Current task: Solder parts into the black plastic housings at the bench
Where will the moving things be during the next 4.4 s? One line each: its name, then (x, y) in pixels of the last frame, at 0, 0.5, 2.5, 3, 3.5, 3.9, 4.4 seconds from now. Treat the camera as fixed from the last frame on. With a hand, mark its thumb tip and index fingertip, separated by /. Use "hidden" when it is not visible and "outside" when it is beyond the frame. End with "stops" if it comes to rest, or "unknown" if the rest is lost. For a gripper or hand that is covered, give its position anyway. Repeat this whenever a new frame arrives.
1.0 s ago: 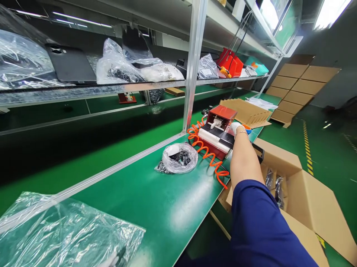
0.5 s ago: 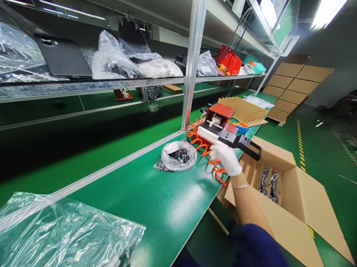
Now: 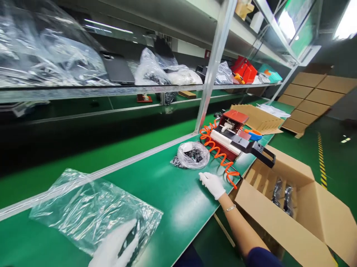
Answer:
black plastic housing: (250, 147) (250, 147) hidden (170, 191) (49, 187) (51, 190) (98, 152)

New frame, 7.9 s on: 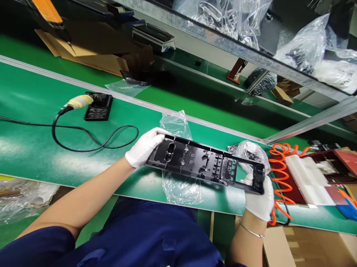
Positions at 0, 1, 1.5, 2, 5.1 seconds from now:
black plastic housing: (204, 163) (194, 165) (210, 165) (232, 186) (217, 176)
clear plastic bag: (180, 159) (180, 159) (180, 159) (173, 143) (163, 130)
left hand: (166, 136)/(167, 135) (164, 135)/(157, 132) (175, 129)/(170, 120) (168, 111)/(162, 109) (194, 158)/(189, 160)
right hand: (266, 176)/(252, 168) (270, 186)/(253, 181) (269, 188)/(265, 198) (270, 245)/(275, 247) (256, 208)/(249, 221)

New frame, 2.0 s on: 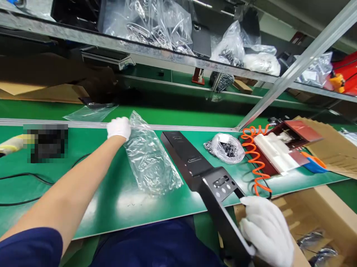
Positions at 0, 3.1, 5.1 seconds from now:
black plastic housing: (204, 180) (198, 175) (157, 160)
clear plastic bag: (150, 156) (131, 145) (161, 161)
left hand: (134, 125)/(129, 125) (171, 164)/(167, 168) (181, 202)/(180, 207)
right hand: (241, 224)/(246, 225) (235, 193)/(234, 207) (174, 166)/(177, 169)

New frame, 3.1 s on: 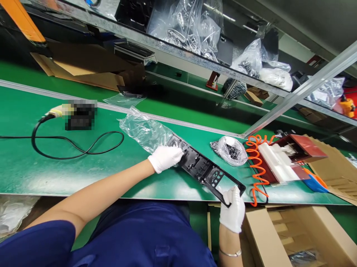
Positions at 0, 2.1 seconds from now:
black plastic housing: (202, 168) (168, 148)
clear plastic bag: (148, 132) (170, 152)
left hand: (180, 154)/(175, 157) (183, 190)/(181, 195)
right hand: (235, 188)/(232, 203) (183, 156)/(183, 161)

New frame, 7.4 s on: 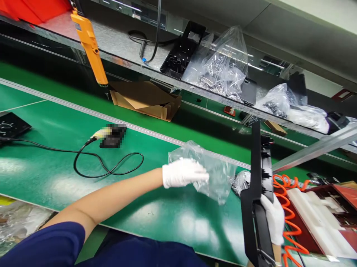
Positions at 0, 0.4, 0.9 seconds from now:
black plastic housing: (259, 193) (214, 199) (196, 194)
clear plastic bag: (206, 171) (194, 201) (184, 196)
left hand: (200, 180)/(204, 180) (184, 245)/(186, 240) (166, 157)/(167, 163)
right hand: (258, 193)/(257, 187) (217, 193)/(215, 184) (199, 189)/(199, 179)

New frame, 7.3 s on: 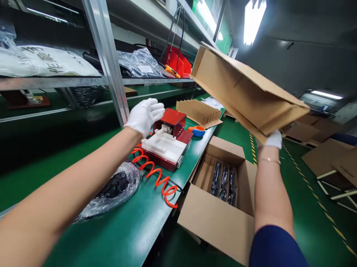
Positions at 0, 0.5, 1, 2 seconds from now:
left hand: (154, 99)/(159, 101) (129, 150)/(131, 157) unknown

